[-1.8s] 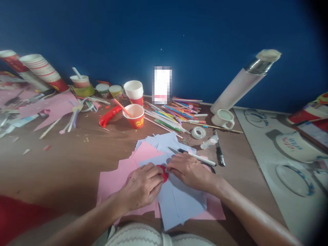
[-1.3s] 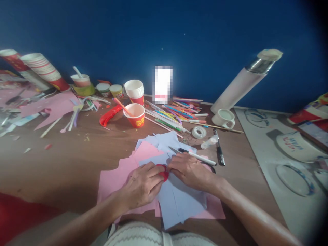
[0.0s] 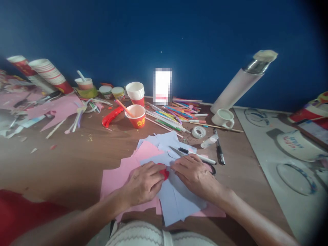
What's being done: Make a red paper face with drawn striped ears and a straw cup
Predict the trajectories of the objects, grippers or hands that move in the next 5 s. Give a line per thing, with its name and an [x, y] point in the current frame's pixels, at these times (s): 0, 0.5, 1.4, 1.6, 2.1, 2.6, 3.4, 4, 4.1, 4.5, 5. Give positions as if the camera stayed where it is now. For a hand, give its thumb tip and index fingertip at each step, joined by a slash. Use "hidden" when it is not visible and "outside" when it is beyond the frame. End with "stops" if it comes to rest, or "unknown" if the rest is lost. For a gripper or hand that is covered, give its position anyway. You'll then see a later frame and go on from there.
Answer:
striped paper ear: hidden hidden [176, 160] [176, 160] [176, 159] [176, 159] [171, 156] [174, 164] [174, 166] [171, 168] [170, 173]
left hand: [161, 179]/[168, 179] [153, 171]/[162, 169] [153, 170]/[160, 171] [153, 170]/[159, 170] [153, 169]/[159, 170] [153, 169]/[160, 170] [153, 172]/[160, 173] [166, 175]/[166, 174] [168, 175]/[167, 176] [163, 174]/[163, 182] [166, 172]/[164, 184]
right hand: [179, 169]/[173, 171] [178, 170]/[168, 169] [199, 149]/[194, 149] [197, 151]/[194, 153] [176, 161]/[180, 159] [182, 154]/[182, 159] [177, 158]/[177, 159] [174, 163]/[181, 168] [173, 165]/[180, 170] [184, 164]/[182, 155] [176, 172]/[171, 174]

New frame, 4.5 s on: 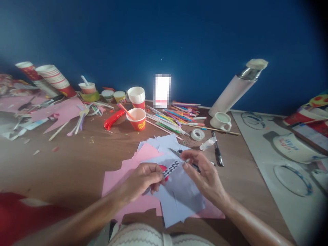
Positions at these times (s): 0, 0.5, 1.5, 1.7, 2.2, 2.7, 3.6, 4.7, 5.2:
left hand: [163, 175]/[163, 183] [166, 173]/[165, 185] [159, 183]/[163, 182] [160, 182]/[165, 181] [158, 182]/[165, 181] [159, 182]/[165, 181] [158, 183]/[165, 182] [159, 184]/[164, 184] [157, 171]/[155, 165]
right hand: [183, 165]/[181, 156] [175, 173]/[171, 175] [174, 181]/[172, 179] [174, 180]/[172, 180] [174, 179]/[171, 178] [174, 179]/[172, 178] [186, 166]/[187, 168] [172, 192]/[168, 183] [179, 181]/[173, 174]

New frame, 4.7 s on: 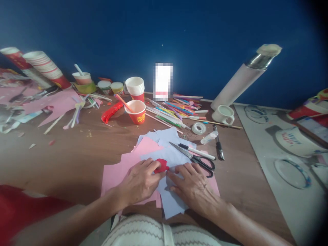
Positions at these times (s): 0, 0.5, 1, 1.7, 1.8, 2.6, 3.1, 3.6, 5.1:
red paper face cutout: [161, 166] [161, 168] [161, 168] [164, 159] [163, 146] [170, 139] [165, 142] [162, 145] [167, 154]
striped paper ear: hidden hidden hidden hidden hidden [172, 122] [162, 127] [154, 132] [158, 138]
striped paper ear: hidden hidden hidden hidden hidden [182, 126] [173, 128] [165, 130] [175, 136]
left hand: [159, 177]/[163, 177] [156, 164]/[155, 159] [159, 164]/[157, 160] [161, 152]/[157, 155] [157, 143]/[154, 146] [161, 143]/[162, 141] [161, 139]/[161, 147] [168, 147]/[166, 151] [170, 154]/[167, 163]
right hand: [171, 185]/[168, 176] [179, 174]/[173, 168] [181, 172]/[176, 164] [185, 170]/[180, 164] [188, 168]/[182, 165] [174, 140]/[172, 152] [169, 141]/[169, 154] [168, 144]/[169, 154] [175, 140]/[174, 147]

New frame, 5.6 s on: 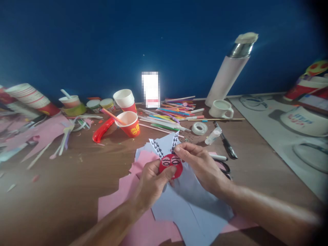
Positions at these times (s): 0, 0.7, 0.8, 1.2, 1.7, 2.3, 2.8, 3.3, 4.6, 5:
red paper face cutout: [171, 166] [169, 165] [169, 165] [169, 165] [170, 165] [171, 167] [170, 165] [168, 163] [179, 180] [180, 181]
striped paper ear: [157, 149] [156, 148] [156, 148] [156, 148] [157, 148] [158, 150] [157, 148] [157, 146] [173, 154] [175, 155]
striped paper ear: [175, 142] [176, 143] [176, 143] [177, 145] [177, 144] [177, 144] [175, 142] [176, 143] [194, 165] [197, 163]
left hand: [176, 165]/[173, 176] [176, 165]/[173, 173] [175, 164]/[172, 173] [175, 164]/[173, 173] [176, 164]/[172, 172] [176, 165]/[174, 174] [175, 164]/[171, 173] [174, 162]/[172, 170] [180, 171]/[181, 185] [178, 172]/[181, 186]
right hand: [175, 147]/[177, 157] [175, 148]/[176, 160] [175, 149]/[175, 160] [172, 153]/[176, 157] [172, 152]/[175, 157] [171, 152]/[177, 161] [172, 153]/[172, 160] [171, 155]/[176, 156] [174, 155]/[181, 165] [174, 159]/[182, 165]

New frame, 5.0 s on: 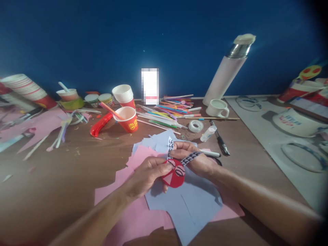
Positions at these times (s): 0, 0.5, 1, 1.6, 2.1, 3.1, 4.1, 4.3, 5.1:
red paper face cutout: [174, 173] [174, 173] [173, 172] [174, 172] [174, 171] [173, 170] [168, 162] [168, 162] [169, 158]
striped paper ear: [170, 149] [173, 147] [173, 145] [174, 145] [174, 144] [174, 145] [165, 140] [168, 142] [164, 139]
striped paper ear: [191, 157] [190, 157] [189, 157] [189, 158] [189, 158] [188, 158] [179, 144] [180, 146] [178, 141]
left hand: [173, 165]/[174, 178] [172, 164]/[173, 179] [172, 164]/[174, 177] [175, 165]/[179, 174] [175, 165]/[179, 171] [175, 165]/[178, 167] [169, 155]/[172, 154] [170, 155]/[173, 156] [163, 151]/[167, 155]
right hand: [169, 153]/[177, 158] [171, 150]/[175, 154] [172, 150]/[175, 153] [173, 150]/[177, 153] [172, 150]/[177, 154] [172, 150]/[178, 154] [166, 152]/[167, 151] [166, 150]/[169, 152] [167, 148]/[167, 147]

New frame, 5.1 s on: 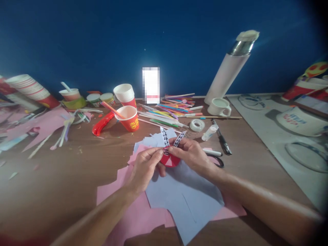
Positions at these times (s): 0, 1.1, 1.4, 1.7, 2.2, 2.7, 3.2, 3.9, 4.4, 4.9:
red paper face cutout: [170, 156] [164, 149] [164, 150] [164, 150] [164, 150] [163, 148] [163, 152] [163, 155] stops
striped paper ear: [165, 137] [156, 131] [155, 132] [156, 133] [155, 132] [155, 132] [152, 136] [152, 139] stops
striped paper ear: [179, 139] [170, 131] [170, 131] [170, 132] [169, 132] [168, 130] [168, 133] [166, 136] stops
left hand: [164, 150]/[169, 154] [157, 144]/[165, 152] [157, 145]/[163, 153] [157, 145]/[162, 153] [156, 144]/[159, 155] [154, 142]/[160, 154] [151, 140]/[156, 148] [155, 144]/[155, 155] [153, 141]/[154, 151] [156, 143]/[156, 153]
right hand: [168, 147]/[168, 146] [169, 149]/[171, 153] [168, 148]/[172, 154] [168, 150]/[173, 156] [166, 155]/[164, 159] [165, 155]/[165, 161] [166, 157]/[163, 163] [165, 159]/[158, 163] [166, 158]/[166, 167] [166, 158]/[168, 167]

